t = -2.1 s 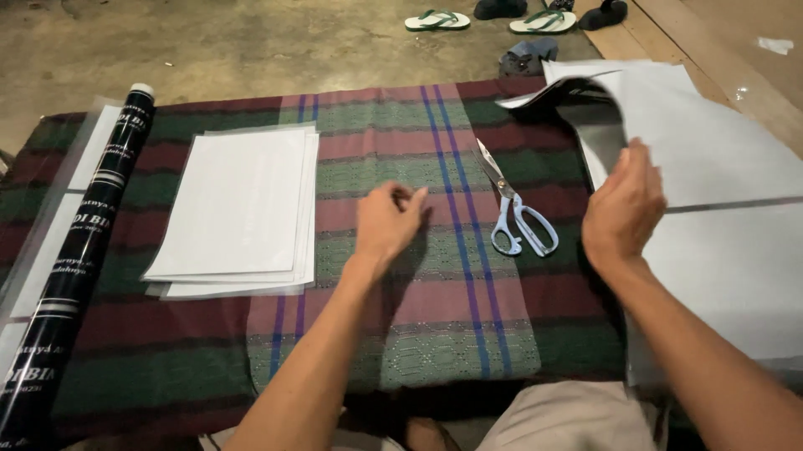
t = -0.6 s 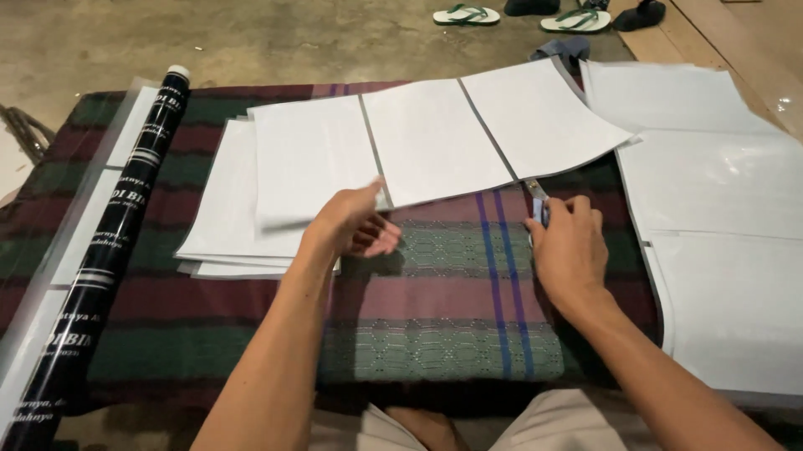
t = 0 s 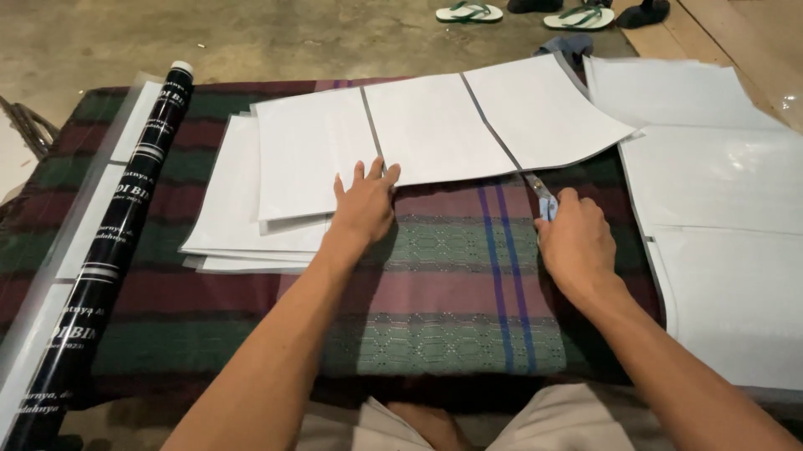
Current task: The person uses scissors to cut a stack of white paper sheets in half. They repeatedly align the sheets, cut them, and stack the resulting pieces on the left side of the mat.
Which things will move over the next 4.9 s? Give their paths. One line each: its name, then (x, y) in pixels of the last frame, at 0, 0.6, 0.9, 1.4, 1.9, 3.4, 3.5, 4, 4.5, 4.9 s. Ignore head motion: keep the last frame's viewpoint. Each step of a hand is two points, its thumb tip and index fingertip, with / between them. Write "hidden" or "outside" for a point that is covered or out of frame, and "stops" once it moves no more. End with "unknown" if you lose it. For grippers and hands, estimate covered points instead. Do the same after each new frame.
scissors with light blue handles: (547, 204) (544, 227) (495, 247) (455, 251) (439, 244) (426, 233) (426, 232) (423, 226) (413, 210) (410, 205)
laminated white paper sheet: (439, 129) (432, 124) (435, 123) (430, 127) (429, 127) stops
laminated white paper sheet with wide clear edge: (547, 110) (529, 98) (531, 98) (525, 102) (526, 102) (520, 105) stops
left hand: (383, 205)/(397, 171) (395, 191)/(391, 164) (380, 202)/(392, 183) (394, 200)/(396, 188) (395, 198)/(396, 188) (390, 202)/(396, 187) (390, 202)/(395, 188) (389, 199)/(395, 184) (386, 196)/(393, 182) (386, 193)/(393, 180)
right hand: (542, 227)/(561, 211) (531, 263)/(552, 240) (513, 281)/(511, 270) (449, 229)/(460, 277) (426, 226)/(446, 270) (410, 233)/(422, 264) (410, 233)/(422, 265) (408, 228)/(421, 255) (393, 208)/(410, 239) (393, 203)/(412, 231)

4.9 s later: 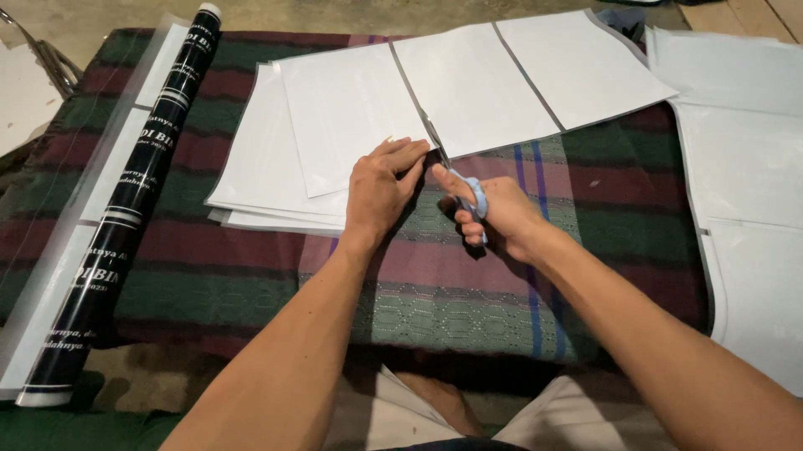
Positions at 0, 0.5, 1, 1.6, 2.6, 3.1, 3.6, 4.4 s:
scissors with light blue handles: (452, 173) (448, 163) (440, 140) (439, 137) (436, 127) (435, 119) (420, 108) (417, 101)
laminated white paper sheet: (472, 89) (473, 89) (472, 85) (471, 85) (470, 78) (468, 76) stops
left hand: (424, 159)/(433, 145) (424, 159)/(432, 143) (422, 152)/(431, 138) (418, 153)/(425, 147) (411, 142)/(411, 136) (397, 134)/(403, 128) stops
right hand: (436, 168)/(450, 200) (429, 162)/(444, 192) (418, 127)/(434, 162) (422, 128)/(437, 155) (416, 90)/(428, 141) (415, 94)/(434, 138) (403, 96)/(423, 139) (398, 88)/(423, 129)

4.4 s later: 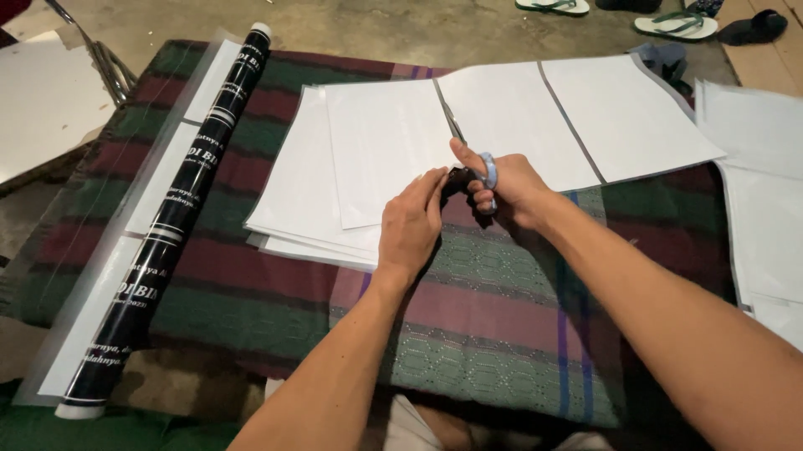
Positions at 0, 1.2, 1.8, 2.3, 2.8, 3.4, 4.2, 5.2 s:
scissors with light blue handles: (467, 150) (455, 126) (451, 113) (482, 132) (478, 118) (478, 114) (502, 163) (399, 178)
laminated white paper sheet: (390, 150) (383, 138) (377, 129) (387, 138) (389, 146) (381, 131) (425, 162) (329, 178)
left hand: (441, 183)/(448, 170) (439, 179)/(447, 168) (438, 178)/(444, 168) (434, 174)/(440, 158) (334, 183)/(327, 150) (311, 202)/(284, 194) (385, 187)/(347, 190) (273, 190)/(265, 183)
right hand: (450, 137)/(468, 176) (439, 115)/(454, 150) (429, 95)/(448, 130) (437, 135)/(467, 163) (461, 157)/(470, 141) (439, 156)/(462, 139) (458, 193)/(492, 184) (362, 227)/(395, 206)

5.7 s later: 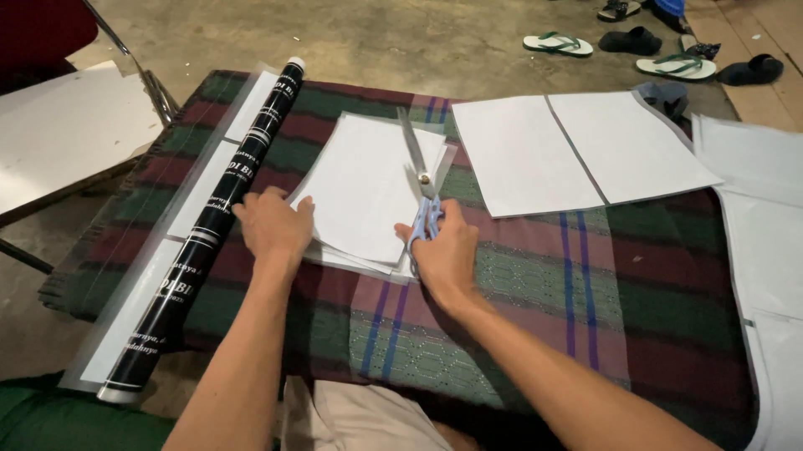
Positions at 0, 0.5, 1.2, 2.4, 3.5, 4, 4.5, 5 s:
scissors with light blue handles: (425, 190) (429, 199) (591, 212) (546, 249) (544, 308) (531, 277) (528, 275) (526, 249)
laminated white paper sheet: (364, 190) (371, 191) (348, 190) stops
laminated white paper sheet: (524, 154) (524, 154) (539, 153) (451, 168) (456, 181) stops
laminated white paper sheet with wide clear edge: (630, 145) (630, 145) (641, 148) (561, 163) stops
left hand: (307, 202)/(282, 200) (288, 212)/(280, 218) (530, 198)/(488, 159) (483, 229)/(498, 200) (498, 225)/(501, 216) (498, 226)/(503, 216) (493, 223)/(503, 211) (493, 217)/(502, 209)
right hand: (394, 232)/(427, 223) (407, 236)/(431, 221) (551, 239)/(594, 229) (515, 258)/(527, 285) (533, 294)/(526, 338) (516, 265)/(516, 302) (508, 272)/(515, 304) (506, 240)/(514, 278)

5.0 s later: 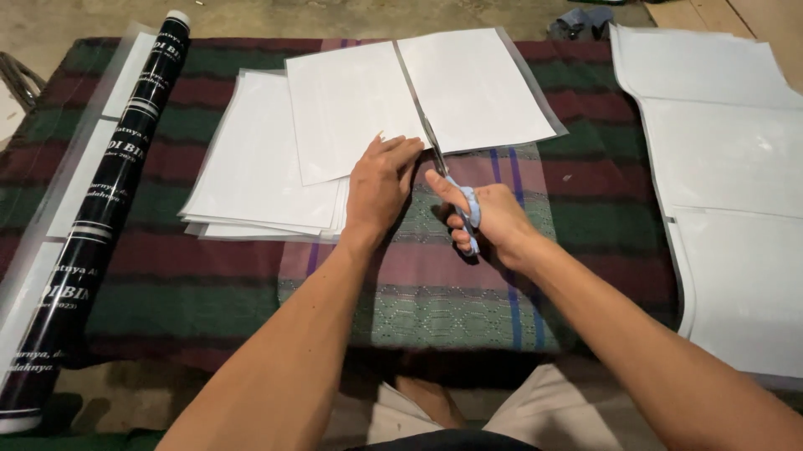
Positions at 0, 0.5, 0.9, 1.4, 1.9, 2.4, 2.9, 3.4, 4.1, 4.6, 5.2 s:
scissors with light blue handles: (447, 178) (441, 159) (440, 159) (436, 144) (429, 122) (429, 110) (426, 110) (422, 112) (419, 98) (417, 87) (417, 84)
left hand: (418, 155)/(426, 145) (416, 155)/(426, 143) (413, 154)/(424, 143) (413, 153)/(422, 145) (414, 156)/(423, 140) (411, 152)/(420, 133) (409, 148)/(416, 130) (407, 151)/(416, 134) (408, 151)/(416, 137) (408, 153)/(418, 140) (396, 135)/(390, 114)
right hand: (423, 172)/(441, 212) (421, 149)/(439, 187) (417, 155)/(437, 190) (417, 137)/(435, 161) (405, 104)/(425, 147) (401, 86)/(425, 129) (403, 93)/(426, 135) (397, 97)/(420, 136) (391, 86)/(416, 121) (392, 67)/(414, 106) (391, 66)/(412, 105)

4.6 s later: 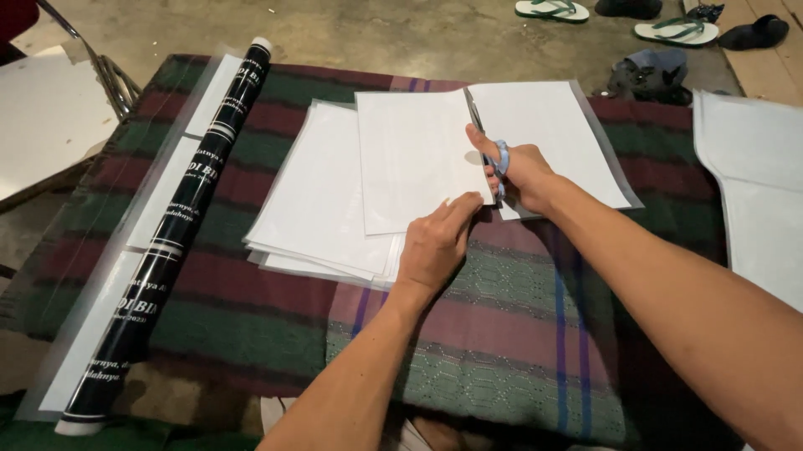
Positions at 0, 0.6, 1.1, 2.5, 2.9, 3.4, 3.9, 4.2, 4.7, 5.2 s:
scissors with light blue handles: (486, 143) (486, 139) (481, 136) (535, 250) (530, 266) stops
laminated white paper sheet: (420, 159) (421, 155) (421, 155) (426, 159) (391, 145) (344, 182) (349, 185) (348, 186) (348, 168) (348, 195)
left hand: (471, 213)/(483, 203) (461, 194)/(457, 170) (453, 197)/(450, 181) (416, 202)/(361, 162) (348, 168)/(329, 149) (283, 195)/(269, 185) (290, 210)/(255, 200) (277, 214)/(250, 208) (270, 206)/(277, 213) (289, 187)/(257, 202)
right hand: (466, 127)/(481, 163) (465, 125)/(478, 160) (461, 115)/(476, 150) (533, 315)/(554, 243) (556, 329)/(550, 254) (562, 313)/(541, 249) (564, 291)/(550, 253) (584, 198)/(567, 224) (483, 202)/(467, 245) (381, 248)/(392, 260)

